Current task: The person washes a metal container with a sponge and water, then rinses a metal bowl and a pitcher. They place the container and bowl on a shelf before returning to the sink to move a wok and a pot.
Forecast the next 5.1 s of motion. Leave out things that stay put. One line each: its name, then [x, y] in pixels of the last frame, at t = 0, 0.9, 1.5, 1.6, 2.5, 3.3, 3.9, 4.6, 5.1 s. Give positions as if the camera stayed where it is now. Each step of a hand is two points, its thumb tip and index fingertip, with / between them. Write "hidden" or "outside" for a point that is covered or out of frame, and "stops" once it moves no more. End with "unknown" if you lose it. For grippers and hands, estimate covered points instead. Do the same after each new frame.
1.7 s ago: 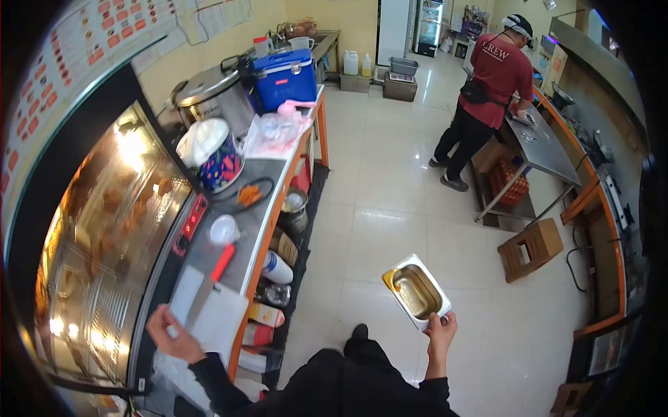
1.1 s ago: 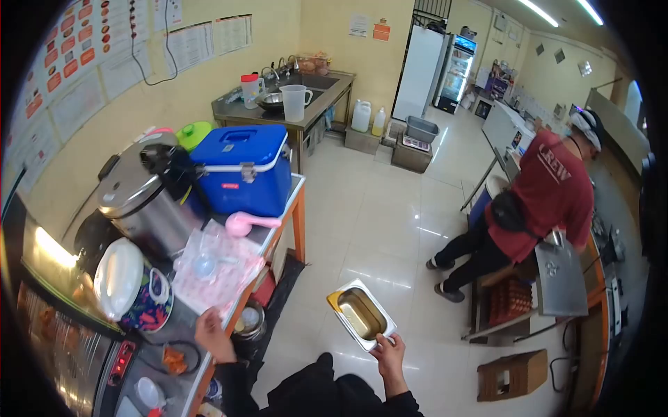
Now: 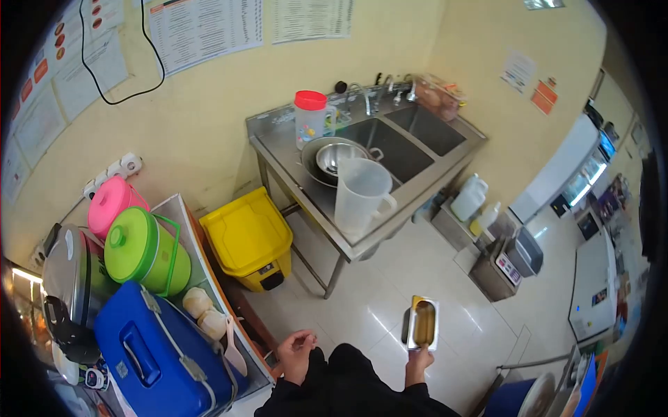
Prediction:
small rectangular steel container: [423, 323] [425, 184] [428, 177] [431, 178] [429, 170] [418, 146] [399, 141] [403, 137] [386, 136]
left hand: [311, 337]/[311, 334] [268, 274]/[265, 273] [266, 256]/[266, 255] [253, 249]/[254, 248] [256, 167]/[252, 163] [405, 151]/[405, 153] [393, 140]/[393, 141] [400, 136]/[397, 139] [380, 135]/[385, 137]
right hand: [424, 341]/[424, 341] [433, 202]/[434, 203] [437, 195]/[437, 196] [440, 196]/[440, 198] [443, 186]/[446, 187] [437, 155]/[437, 154] [417, 111]/[417, 105] [401, 98]/[398, 94] [406, 84]/[403, 81]

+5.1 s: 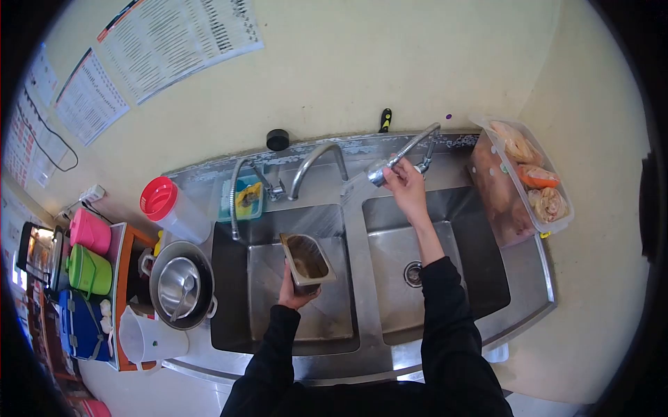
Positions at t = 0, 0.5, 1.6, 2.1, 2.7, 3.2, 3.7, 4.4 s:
small rectangular steel container: [307, 261] [308, 264] [307, 264] [290, 276] [298, 281] stops
yellow-green sponge: [245, 205] [245, 205] [245, 205] [245, 205] [237, 202] [241, 194] [238, 191] [280, 242]
left hand: [284, 262]/[306, 261] [286, 264]/[307, 268] [290, 260]/[307, 263] [282, 271]/[288, 270] [282, 280]/[301, 283] [289, 278]/[307, 283] [284, 275]/[303, 283] [289, 280]/[308, 285]
right hand: [385, 169]/[391, 156] [358, 237]/[362, 226] [323, 279]/[330, 267] [265, 241]/[259, 231] [248, 200]/[242, 189] [244, 199]/[247, 184] [241, 193]/[238, 180] [282, 241]/[294, 231]

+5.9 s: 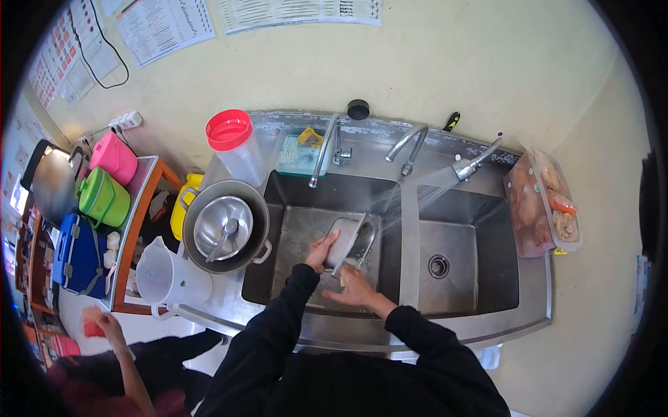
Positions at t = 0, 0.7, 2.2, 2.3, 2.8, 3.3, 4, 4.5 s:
small rectangular steel container: [348, 244] [346, 264] [353, 256] [351, 249] [348, 255] [352, 260] [354, 258] [345, 257]
yellow-green sponge: [343, 279] [348, 279] [355, 253] [352, 252] [353, 279] hidden hidden [360, 251]
left hand: [335, 232]/[340, 240] [327, 250]/[334, 257] [333, 239]/[345, 246] [324, 234]/[341, 243] [336, 250]/[346, 253] [346, 257]/[352, 262] [350, 255]/[348, 257] [345, 260]/[334, 252]
right hand: [328, 289]/[332, 262] [359, 295]/[348, 286] [366, 266]/[356, 257] [362, 266]/[355, 254] [352, 275]/[344, 276] [354, 245]/[353, 245] [353, 243]/[353, 239] [369, 227]/[361, 228]

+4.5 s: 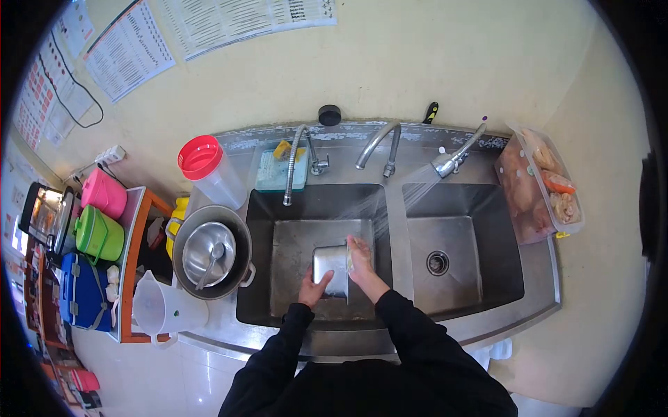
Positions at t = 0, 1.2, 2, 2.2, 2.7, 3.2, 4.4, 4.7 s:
small rectangular steel container: [333, 270] [329, 284] [340, 243] [350, 227] [362, 224] [318, 226] [381, 216] [386, 220]
yellow-green sponge: [350, 261] [346, 235] [294, 171] stops
left hand: [332, 273]/[321, 265] [305, 277]/[319, 281] [337, 258]/[318, 233] [342, 248]/[328, 215] [327, 231]/[336, 228] [281, 226]/[292, 221] [391, 224]/[365, 205] [389, 242]/[375, 196]
right hand: [353, 236]/[346, 237] [348, 243]/[350, 238] [364, 225]/[353, 229] [380, 209]/[367, 213] [395, 212]/[385, 212] [367, 201]/[359, 197] [413, 232]/[396, 221] [403, 220]/[392, 217]

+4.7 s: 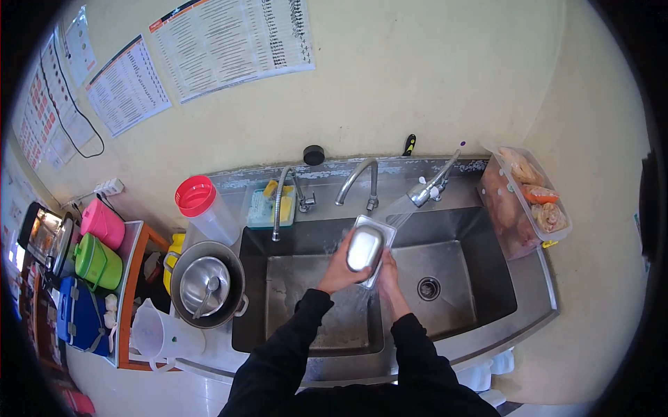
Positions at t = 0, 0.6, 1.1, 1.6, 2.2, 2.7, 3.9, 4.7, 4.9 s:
small rectangular steel container: [368, 250] [372, 245] [348, 242] [342, 252] [341, 254] [346, 248] [349, 253] [345, 242] [344, 239]
left hand: [370, 269]/[355, 229] [365, 263]/[351, 242] [333, 243]/[338, 242] [321, 247]/[333, 249] [327, 256]/[319, 256] [319, 244]/[336, 245] [323, 251]/[340, 255] [312, 244]/[332, 251] [335, 252]/[344, 250]
right hand: [387, 249]/[376, 247] [396, 246]/[377, 244] [342, 263]/[342, 254] [357, 269]/[346, 251] [345, 254]/[348, 257] [353, 277]/[343, 256] [348, 293]/[341, 274] [355, 265]/[353, 255] [340, 249]/[342, 256]

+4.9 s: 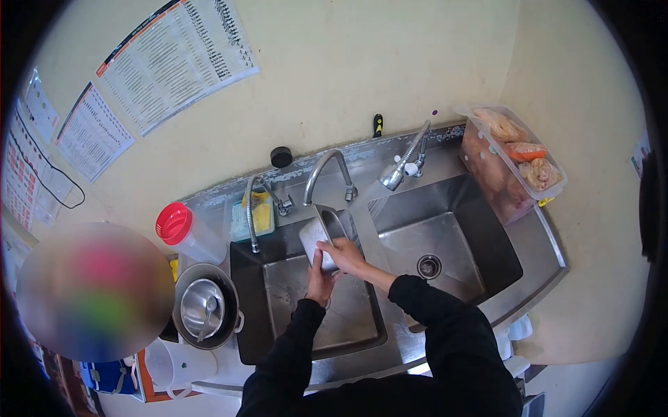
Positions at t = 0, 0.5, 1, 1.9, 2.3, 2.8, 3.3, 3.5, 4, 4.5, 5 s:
small rectangular steel container: [324, 238] [335, 250] [337, 249] [331, 250] [343, 256] [324, 255] [341, 241] [339, 245] [328, 277] [298, 310] [309, 321]
left hand: [316, 252]/[327, 248] [308, 257]/[329, 258] [312, 257]/[334, 259] [333, 265]/[306, 247] [321, 265]/[323, 261] [317, 282]/[322, 270] [330, 269]/[338, 258] [328, 273]/[336, 262] [318, 289]/[318, 288] [281, 326]/[292, 319] [300, 336]/[310, 330]
right hand: [319, 249]/[324, 255] [350, 292]/[338, 285] [317, 269]/[316, 271] [346, 230]/[344, 230] [362, 228]/[345, 233] [377, 214]/[374, 211] [397, 170]/[397, 152] [399, 167]/[399, 155] [402, 214]/[410, 204] [308, 342]/[327, 296] [300, 353]/[328, 317]

